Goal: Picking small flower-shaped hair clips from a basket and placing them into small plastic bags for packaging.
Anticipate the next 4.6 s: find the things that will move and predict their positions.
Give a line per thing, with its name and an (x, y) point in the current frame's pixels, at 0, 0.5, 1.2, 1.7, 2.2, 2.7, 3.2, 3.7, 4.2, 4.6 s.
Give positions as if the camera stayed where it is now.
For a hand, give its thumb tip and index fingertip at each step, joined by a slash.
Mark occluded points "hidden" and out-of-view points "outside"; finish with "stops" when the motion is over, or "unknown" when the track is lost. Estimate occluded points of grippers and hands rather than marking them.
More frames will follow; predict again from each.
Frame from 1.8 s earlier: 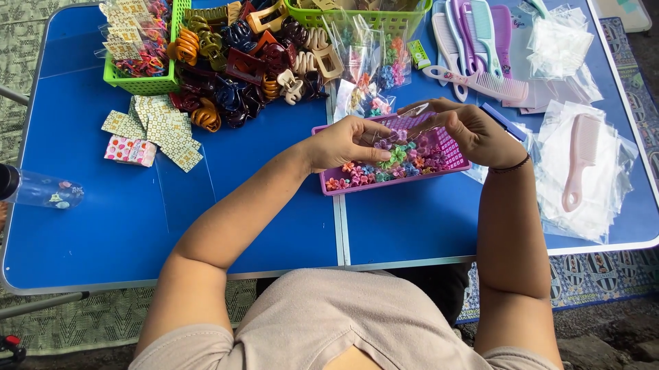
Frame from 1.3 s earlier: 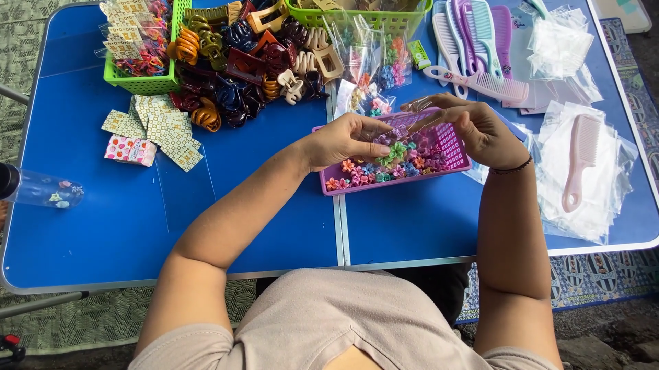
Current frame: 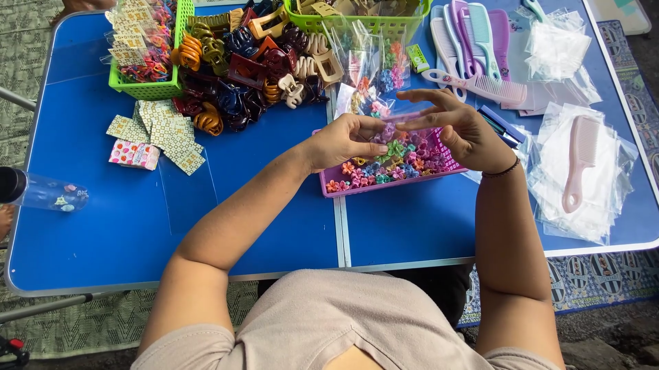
clear bag of green and purple flower clips: (397, 142) (398, 144) (399, 146) (396, 144) (387, 127) (386, 131) (386, 141) (437, 70) (401, 88) (398, 89)
left hand: (385, 151)/(395, 133) (385, 151)/(397, 136) (385, 155)/(397, 141) (387, 157)/(399, 137) (388, 139)/(393, 119) (392, 142)/(398, 126) (384, 123)/(388, 124) (371, 132)/(371, 118) (344, 112)/(337, 99) (338, 92)/(343, 87)
right hand: (438, 133)/(398, 130) (449, 126)/(405, 132) (441, 133)/(400, 135) (409, 144)/(390, 133) (396, 118)/(397, 115) (394, 119)/(394, 116) (392, 129)/(393, 123) (446, 53)/(450, 50) (409, 79)/(410, 80) (409, 81)/(416, 72)

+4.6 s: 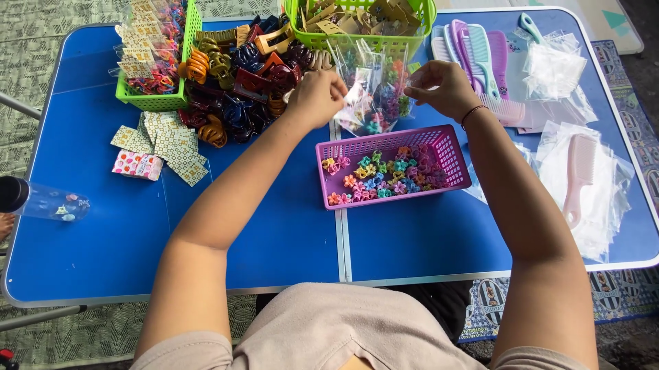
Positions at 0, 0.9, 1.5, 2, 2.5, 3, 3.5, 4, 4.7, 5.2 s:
small clear plastic bag: hidden hidden (492, 178) (492, 179) (494, 151) (397, 155) (371, 166) (365, 169) (360, 176) (367, 160)
left hand: (337, 101)/(342, 96) (365, 70)/(373, 66) (374, 79)/(379, 76) (387, 102)/(395, 82) (403, 171)/(412, 151) (394, 136)/(407, 125) (353, 164)/(356, 157) (349, 176)/(355, 165) (340, 185)/(350, 159) (339, 171)/(339, 159)
right hand: (407, 91)/(414, 83) (462, 190)/(469, 170) (472, 180)/(470, 171) (470, 181)/(469, 176) (525, 144)/(524, 144) (397, 172)/(394, 172) (392, 158)/(386, 155) (383, 160)/(382, 155) (378, 167)/(369, 169) (409, 146)/(402, 145)

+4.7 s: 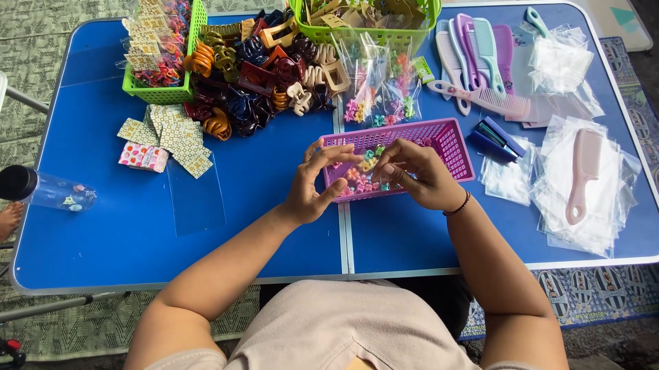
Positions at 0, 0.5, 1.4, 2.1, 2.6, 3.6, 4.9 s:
small clear plastic bag: (368, 173) (375, 157) (367, 200) (354, 211) (362, 214) (352, 216) (360, 164)
teal flower hair clip: hidden hidden hidden hidden (375, 164) (358, 214) (352, 172)
left hand: (347, 182)/(358, 156) (346, 168)/(347, 156) (351, 181)/(347, 185) (350, 175)/(353, 174) (361, 184)/(365, 181) (359, 184)/(363, 166) (346, 162)/(359, 149)
right hand: (385, 164)/(376, 166) (417, 143)/(410, 142) (386, 158)/(377, 154) (401, 160)/(399, 145) (377, 169)/(374, 158) (369, 210)/(365, 209) (389, 168)/(371, 161)

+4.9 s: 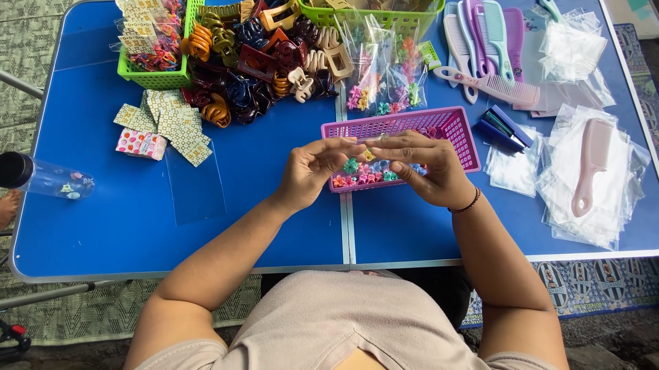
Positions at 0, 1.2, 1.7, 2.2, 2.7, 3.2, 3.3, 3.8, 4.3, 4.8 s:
small clear plastic bag: (359, 157) (345, 137) (348, 139) (348, 140) (356, 144) (361, 152) (361, 152) (362, 156) (346, 137) (347, 139)
teal flower hair clip: (351, 165) (342, 147) (343, 149) (344, 149) (344, 153) (347, 155) (347, 156) (346, 157) (337, 146) (337, 148)
teal flower hair clip: hidden hidden (425, 115) (422, 121) (397, 144) (388, 153) (384, 155) (358, 159) (352, 144) (352, 146)
left hand: (345, 155)/(358, 142) (344, 154)/(347, 128) (345, 156)/(350, 131) (345, 156)/(350, 132) (347, 161)/(353, 137) (347, 162)/(355, 140) (348, 162)/(356, 140) (347, 162)/(355, 140) (342, 151)/(344, 131) (342, 152)/(344, 132)
right hand: (389, 161)/(371, 154) (417, 141)/(418, 128) (429, 120)/(430, 107) (425, 124)/(430, 110) (402, 149)/(403, 135) (425, 144)/(396, 146) (428, 142)/(398, 145) (407, 169)/(376, 161) (402, 157)/(402, 148) (395, 165)/(393, 157)

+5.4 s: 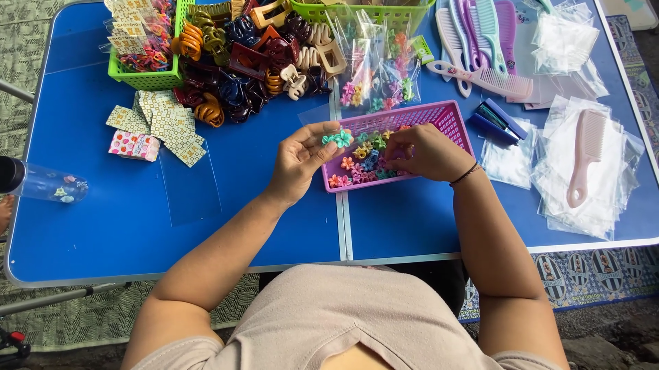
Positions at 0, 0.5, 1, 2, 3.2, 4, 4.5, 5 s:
small clear plastic bag: (338, 129) (338, 128) (349, 140) (362, 153) (332, 133) (323, 125) (316, 122) (314, 120)
teal flower hair clip: (328, 140) (327, 138) (334, 148) (342, 158) (333, 144) hidden hidden hidden
teal flower hair clip: (342, 138) (341, 135) (347, 147) (354, 157) (344, 142) (332, 135) (324, 132) (322, 131)
pink flower hair clip: hidden (400, 124) (409, 124) (371, 152) (330, 131) (319, 126) (312, 124) (308, 122)
left hand: (334, 143)/(336, 123) (332, 141)/(334, 121) (337, 151)/(341, 130) (344, 159)/(351, 139) (335, 145)/(339, 126) (324, 141)/(327, 122) (317, 139)/(319, 117) (314, 138)/(316, 117)
right hand: (389, 164)/(386, 157) (404, 127)/(395, 123) (408, 135)/(411, 110) (418, 142)/(380, 158) (447, 97)/(436, 86) (363, 156)/(352, 150) (347, 144)/(345, 142) (390, 131)/(392, 121)

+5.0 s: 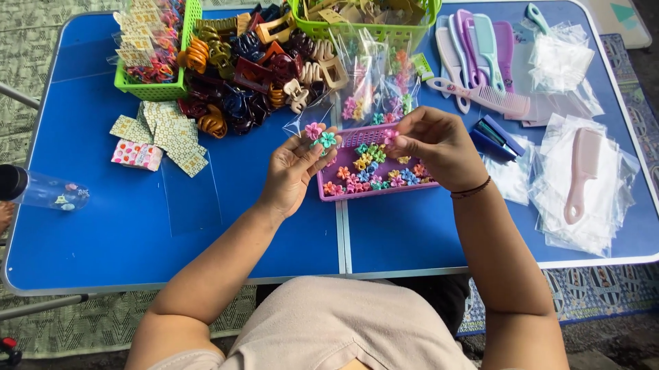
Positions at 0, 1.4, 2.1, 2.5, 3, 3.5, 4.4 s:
small clear plastic bag: (318, 128) (356, 161) (361, 165) (357, 161) (342, 152) (407, 72) (378, 99)
teal flower hair clip: (326, 140) (355, 170) (359, 175) (355, 170) (349, 158) (418, 79) hidden
pink flower hair clip: (313, 131) (342, 158) (343, 163) (336, 161) (327, 157) (396, 80) hidden
pink flower hair clip: (390, 137) (355, 151) (356, 160) (349, 157) (339, 148) (408, 69) hidden
left hand: (318, 147)/(320, 126) (344, 172)/(349, 158) (347, 175)/(353, 157) (345, 172)/(350, 151) (341, 169)/(339, 138) (321, 156)/(321, 136) (341, 180)/(325, 134)
right hand: (394, 141)/(395, 131) (394, 150)/(354, 154) (395, 169)/(359, 150) (405, 172)/(359, 150) (356, 151)/(351, 138) (427, 66)/(428, 62) (396, 87)/(396, 70)

